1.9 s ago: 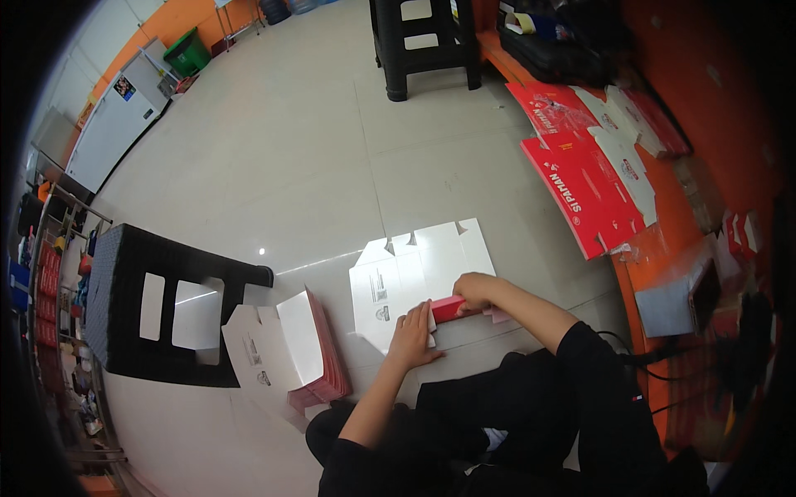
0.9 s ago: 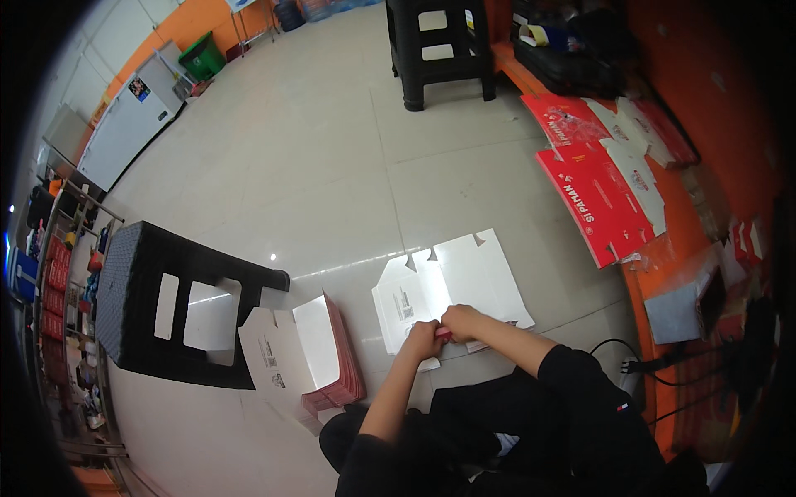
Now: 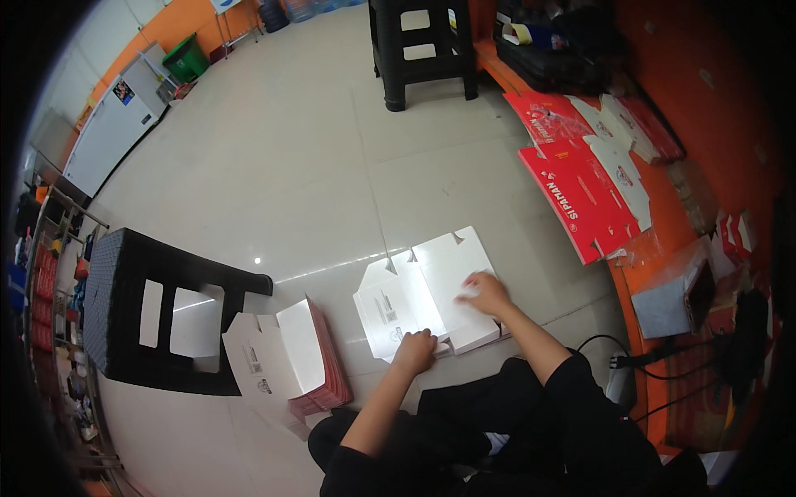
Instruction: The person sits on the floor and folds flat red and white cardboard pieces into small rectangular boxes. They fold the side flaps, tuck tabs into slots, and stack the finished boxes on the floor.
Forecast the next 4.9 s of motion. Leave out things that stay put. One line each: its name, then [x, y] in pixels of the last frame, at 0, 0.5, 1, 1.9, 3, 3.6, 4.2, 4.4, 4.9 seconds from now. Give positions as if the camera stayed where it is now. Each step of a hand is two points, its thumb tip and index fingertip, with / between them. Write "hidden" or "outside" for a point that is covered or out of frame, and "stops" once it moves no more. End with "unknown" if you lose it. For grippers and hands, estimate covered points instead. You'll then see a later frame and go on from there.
red and white cardboard box blank: [428, 296] [428, 296] [431, 296] [418, 301] [434, 292] [417, 292] [407, 302] [431, 292] [439, 292]
left hand: [433, 352]/[427, 341] [390, 327]/[357, 319] [396, 336]/[357, 320] [394, 336]/[358, 323] [450, 353]/[439, 295] [449, 328]/[439, 293] [413, 304]/[404, 292] [443, 345]/[432, 293] [477, 352]/[475, 308]
right hand: [459, 305]/[468, 291] [479, 290]/[496, 279] [480, 288]/[497, 276] [464, 285]/[465, 284] [484, 284]/[486, 264] [419, 301]/[433, 281] [406, 309]/[411, 293] [461, 284]/[466, 265] [494, 302]/[507, 290]

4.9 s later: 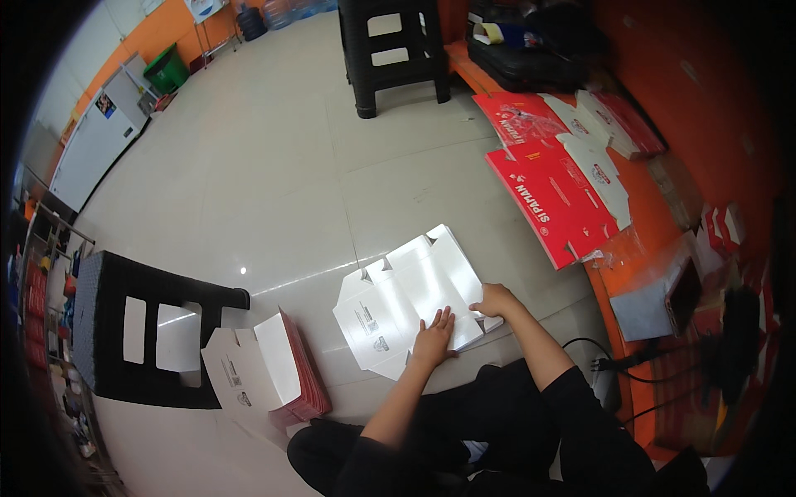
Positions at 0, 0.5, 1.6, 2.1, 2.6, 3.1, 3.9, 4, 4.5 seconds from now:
red and white cardboard box blank: [414, 299] [407, 312] [411, 359] [380, 310] [354, 361] [367, 370] [250, 322] [248, 334] [277, 360]
left hand: [455, 358]/[451, 315] [427, 327]/[426, 326] [441, 374]/[443, 382] [352, 369]/[376, 353] [336, 408]/[317, 392] [388, 423]/[375, 406] [256, 422]/[224, 420] [247, 413]/[233, 407] [257, 410]/[240, 402]
right hand: [471, 309]/[484, 296] [494, 322]/[490, 311] [464, 400]/[462, 392] [423, 441]/[388, 448] [414, 418]/[419, 407] [397, 421]/[400, 407] [262, 396]/[252, 385] [252, 380]/[239, 378] [291, 416]/[289, 401]

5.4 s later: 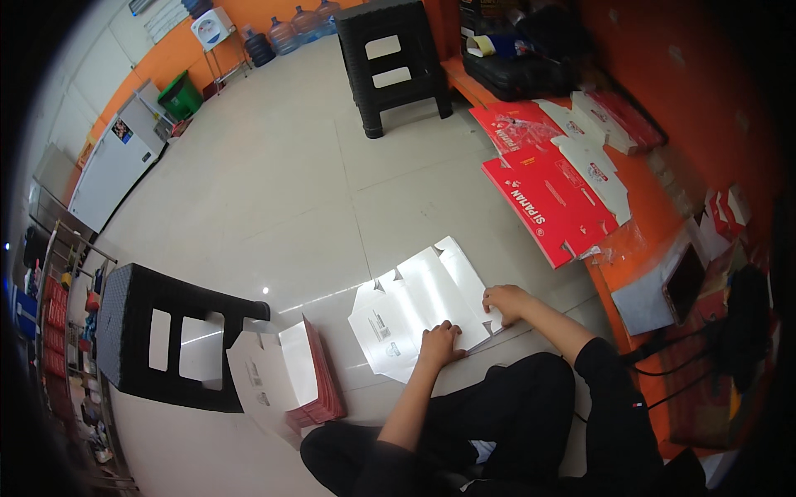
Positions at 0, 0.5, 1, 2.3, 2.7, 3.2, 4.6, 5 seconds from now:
red and white cardboard box blank: [423, 307] [421, 314] [414, 316] [366, 334] [348, 347] [290, 386] [287, 369] [287, 369]
red and white cardboard box blank: hidden hidden hidden [452, 282] [452, 282] [452, 282] [429, 301] [424, 303]
left hand: [464, 353]/[457, 334] [445, 321]/[448, 329] [451, 345]/[448, 344] [355, 391]/[348, 384] [361, 395]/[348, 387] [319, 408]/[301, 389] [472, 358]/[465, 337] [459, 348]/[452, 340]
right hand: [504, 321]/[491, 312] [490, 288]/[489, 283] [469, 331]/[468, 330] [397, 391]/[404, 387] [370, 399]/[379, 389] [292, 379]/[287, 376] [505, 325]/[491, 312] [495, 315]/[493, 311]

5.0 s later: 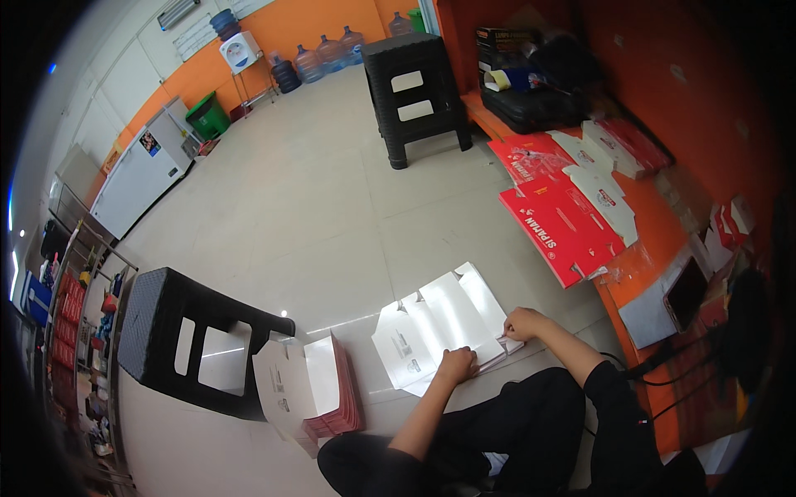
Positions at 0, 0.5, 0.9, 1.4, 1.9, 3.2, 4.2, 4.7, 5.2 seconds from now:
red and white cardboard box blank: [443, 328] [444, 336] [443, 329] [441, 329] [440, 326] [373, 341] [308, 338] [312, 378] [310, 378]
left hand: [475, 367]/[469, 360] [467, 344]/[468, 347] [452, 340]/[463, 349] [474, 363]/[478, 358] [475, 361]/[471, 364] [360, 395]/[366, 392] [273, 418]/[269, 413] [292, 416]/[270, 415] [488, 374]/[471, 348]
right hand: [510, 336]/[508, 333] [502, 305]/[505, 300] [506, 305]/[505, 298] [487, 358]/[487, 355] [486, 364]/[480, 358] [414, 386]/[421, 383] [303, 384]/[292, 380] [341, 413]/[335, 403] [524, 344]/[502, 329]

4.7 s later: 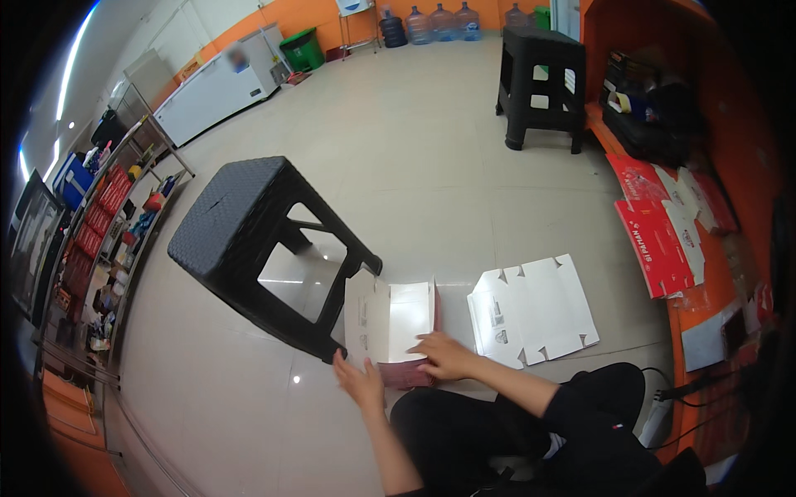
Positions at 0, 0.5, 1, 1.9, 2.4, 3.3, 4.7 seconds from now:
red and white cardboard box blank: [532, 311] [528, 309] [530, 309] [551, 314] [578, 288] [530, 321] [396, 321]
left hand: [368, 356]/[342, 351] [560, 361]/[552, 332] [556, 325]/[548, 327] [581, 323]/[568, 326] [542, 302]/[569, 302] [484, 346]/[484, 342] [367, 374]/[340, 369]
right hand: [424, 365]/[418, 352] [593, 343]/[579, 323] [589, 311]/[589, 307] [602, 313]/[600, 306] [576, 376]/[544, 378] [572, 346]/[570, 340] [393, 366]/[393, 360]

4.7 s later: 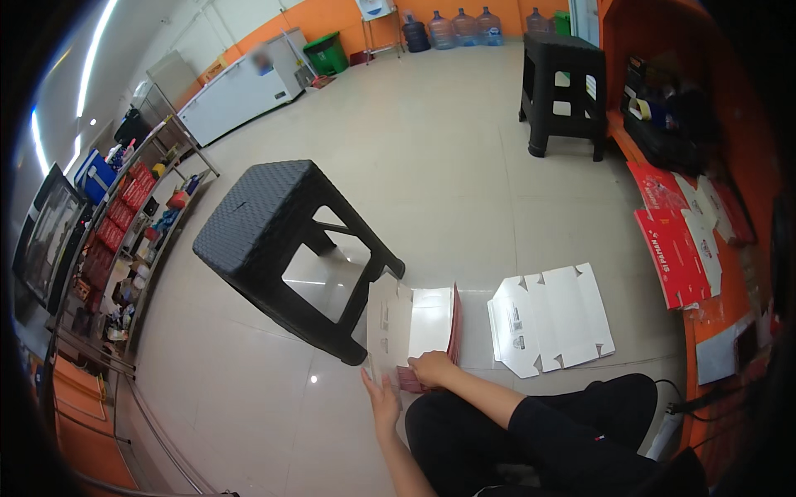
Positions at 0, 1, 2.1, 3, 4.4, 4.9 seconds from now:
red and white cardboard box blank: [550, 319] [547, 312] [587, 323] [590, 312] [510, 341] [509, 350]
left hand: [385, 374]/[359, 369] [568, 366]/[563, 348] [597, 344]/[594, 344] [565, 342]/[556, 315] [498, 389]/[495, 376] [509, 391]/[496, 375]
right hand: [412, 369]/[412, 362] [608, 351]/[594, 334] [631, 332]/[630, 328] [620, 357]/[609, 346] [539, 390]/[551, 369] [550, 391]/[558, 374]

